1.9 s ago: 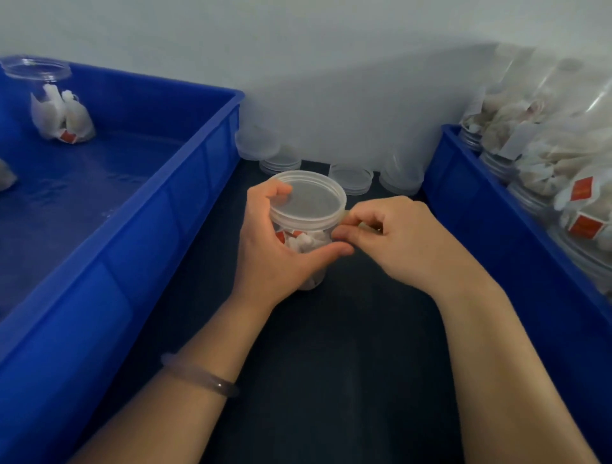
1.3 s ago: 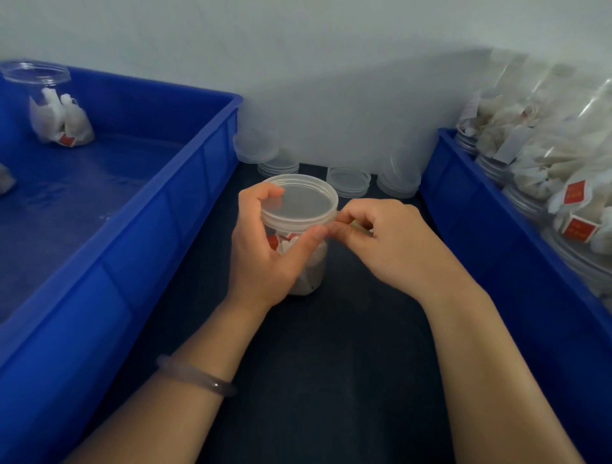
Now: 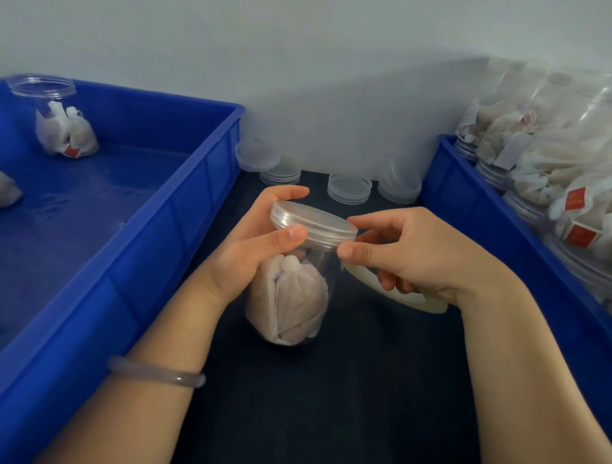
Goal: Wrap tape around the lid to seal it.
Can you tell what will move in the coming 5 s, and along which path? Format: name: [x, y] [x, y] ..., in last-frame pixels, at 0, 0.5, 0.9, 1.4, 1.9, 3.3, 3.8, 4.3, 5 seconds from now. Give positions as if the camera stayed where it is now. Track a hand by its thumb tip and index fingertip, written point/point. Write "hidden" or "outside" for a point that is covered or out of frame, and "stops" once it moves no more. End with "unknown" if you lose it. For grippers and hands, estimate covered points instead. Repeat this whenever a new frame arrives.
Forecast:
clear lidded cup of tea bags: [296, 277] [305, 273] [286, 266] [279, 270] [295, 266] [280, 259] [282, 260] [283, 259] [292, 251]
roll of clear yellowish tape: [394, 283] [399, 290] [386, 278] [381, 269] [375, 244] [358, 246] [377, 270] [382, 270] [359, 241]
left hand: [307, 232]/[310, 194] [370, 241]/[317, 183] [315, 221]/[293, 184] [303, 231]/[294, 193] [319, 235]/[299, 182] [319, 265]/[298, 170] [313, 269]/[290, 183] [311, 251]/[284, 190] [333, 255]/[286, 169]
right hand: [340, 256]/[330, 220] [336, 240]/[337, 245] [332, 239]/[328, 246] [313, 238]/[309, 228] [318, 239]/[325, 220] [308, 244]/[311, 236] [311, 254]/[318, 234] [319, 242]/[321, 232] [315, 242]/[304, 218]

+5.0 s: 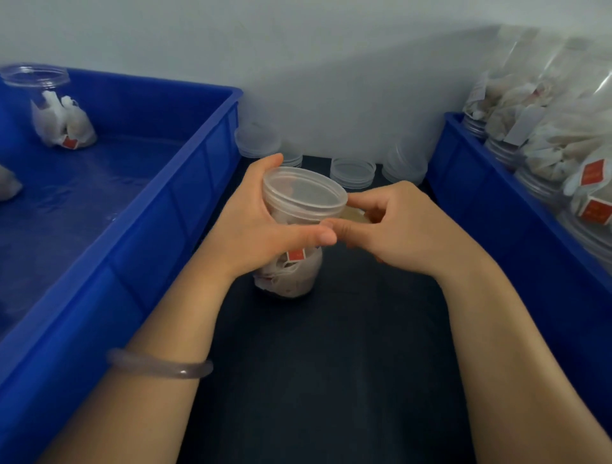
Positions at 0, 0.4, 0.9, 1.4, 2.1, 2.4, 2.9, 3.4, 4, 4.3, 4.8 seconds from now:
clear lidded cup of tea bags: [295, 235] [282, 240] [285, 252] [296, 257] [288, 243] [284, 244] [283, 246] [297, 240] [288, 249] [295, 254] [281, 251]
roll of clear yellowish tape: [363, 222] [366, 242] [372, 232] [372, 239] [361, 225] [355, 216] [345, 221] [357, 218] [354, 214] [361, 222] [349, 230]
left hand: [337, 238]/[287, 151] [312, 222]/[276, 161] [309, 229]/[291, 174] [313, 226]/[302, 183] [327, 221]/[279, 154] [312, 226]/[280, 159] [307, 230]/[280, 165] [338, 226]/[286, 146] [306, 229]/[281, 167] [319, 239]/[305, 177] [336, 258]/[317, 169]
right hand: [318, 224]/[306, 201] [325, 220]/[320, 197] [329, 225]/[320, 216] [328, 225]/[311, 198] [323, 219]/[314, 203] [309, 213]/[295, 192] [305, 213]/[301, 202] [319, 212]/[301, 197] [329, 216]/[320, 195] [326, 232]/[309, 191] [325, 247]/[306, 183]

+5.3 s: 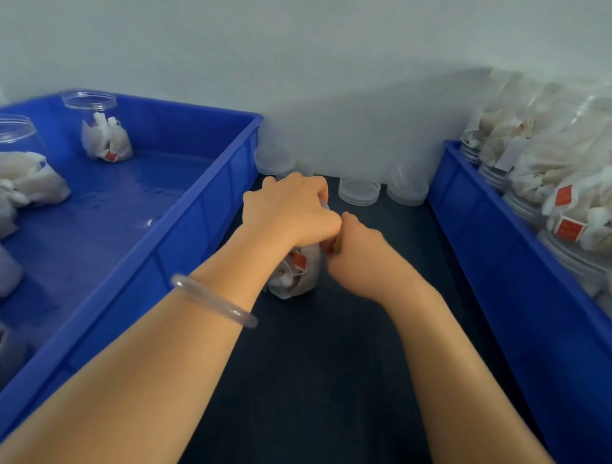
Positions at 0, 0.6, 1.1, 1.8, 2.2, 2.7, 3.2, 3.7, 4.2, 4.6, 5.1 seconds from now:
clear lidded cup of tea bags: [295, 256] [294, 236] [289, 226] [295, 250] [308, 243] [309, 253] [307, 252] [303, 255] stops
roll of clear yellowish tape: [337, 241] [330, 257] [366, 268] [386, 276] stops
left hand: [320, 221]/[331, 204] [323, 215]/[314, 190] [272, 153]/[279, 173] [274, 190]/[304, 202] [283, 190]/[302, 193] [269, 177]/[308, 194] [295, 167]/[316, 175] [296, 174]/[315, 180] [287, 178]/[294, 170] [289, 190]/[303, 185] [280, 195]/[303, 192]
right hand: [327, 252]/[332, 238] [333, 273]/[336, 236] [308, 275]/[332, 244] [322, 245]/[315, 205] [343, 189]/[312, 197] [356, 186]/[312, 203] [327, 168]/[299, 196] [323, 200]/[327, 178] [342, 190]/[326, 201] [323, 201]/[325, 187] [331, 215]/[326, 196]

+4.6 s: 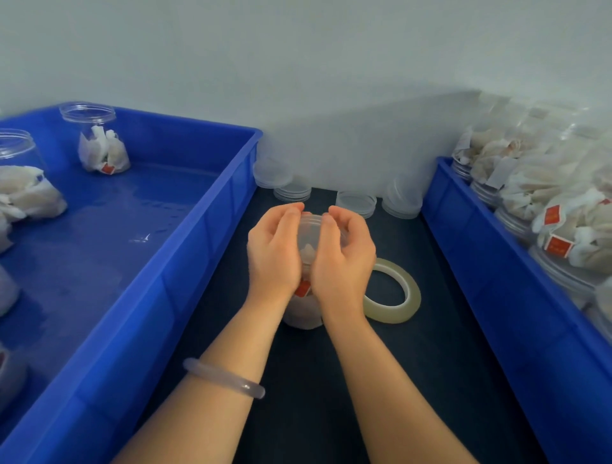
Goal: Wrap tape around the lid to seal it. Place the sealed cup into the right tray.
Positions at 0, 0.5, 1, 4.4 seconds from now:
right hand: [326, 219]/[328, 205] [334, 232]/[328, 214] [338, 212]/[330, 217] outside

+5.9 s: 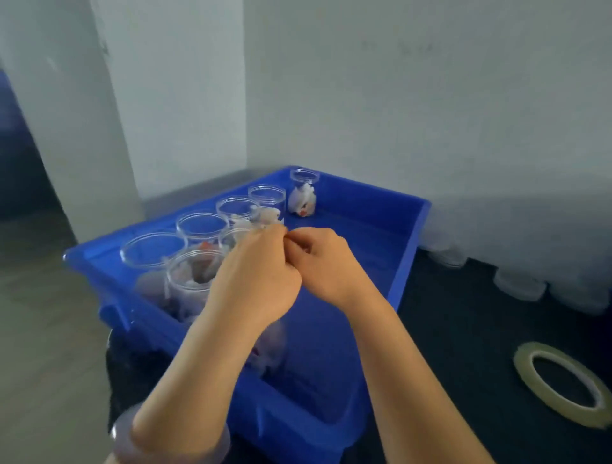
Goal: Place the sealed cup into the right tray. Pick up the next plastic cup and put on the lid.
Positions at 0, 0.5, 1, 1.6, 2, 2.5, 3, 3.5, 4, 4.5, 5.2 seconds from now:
clear plastic cup of tea bags: [263, 335] [341, 263] [501, 324] [507, 323] [506, 325] [508, 347] [505, 349] [498, 351] [498, 351] [502, 350] [514, 352]
clear round screw lid: [519, 282] [519, 282] [519, 282] [531, 279] [531, 263] [510, 309] [509, 312] [510, 315] [514, 317] [512, 315] [529, 321]
shallow clear round lid: [518, 290] [518, 290] [522, 288] [528, 285] [585, 327] stops
right hand: [284, 244]/[286, 274] [356, 232]/[355, 235] [537, 280]/[532, 298] [521, 290]/[529, 290] [563, 257]/[556, 256] [499, 292]/[484, 280] [486, 325]/[473, 289] [482, 317]/[470, 291] [495, 330]/[475, 285] [487, 323]/[500, 281] [500, 345]/[509, 299]

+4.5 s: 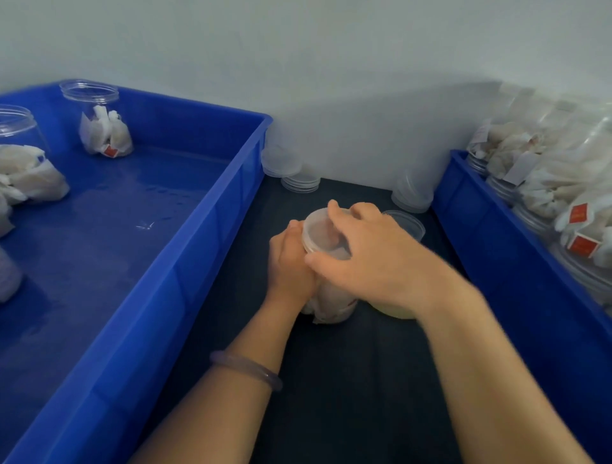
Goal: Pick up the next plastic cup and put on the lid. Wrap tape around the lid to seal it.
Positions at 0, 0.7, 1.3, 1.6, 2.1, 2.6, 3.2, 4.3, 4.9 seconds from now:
roll of clear yellowish tape: [396, 295] [396, 295] [393, 284] [381, 289] [376, 292] [371, 295] [378, 291] [378, 293] [378, 299]
clear plastic cup of tea bags: [331, 273] [341, 273] [318, 250] [321, 243] stops
clear round screw lid: [334, 232] [345, 236] [322, 217] stops
left hand: [295, 219]/[321, 244] [308, 223]/[345, 236] [275, 210]/[300, 212] [352, 286]/[362, 261] [350, 302]/[351, 286] [370, 296]/[353, 252] [350, 293]/[350, 276] [343, 291]/[352, 302] [346, 296]/[356, 290]
right hand: [305, 250]/[324, 196] [309, 275]/[332, 215] [367, 304]/[378, 281] [357, 309]/[356, 297] [343, 320]/[350, 293] [378, 311]/[379, 321] [349, 324]/[361, 318] [353, 321]/[364, 316] [352, 312]/[369, 297]

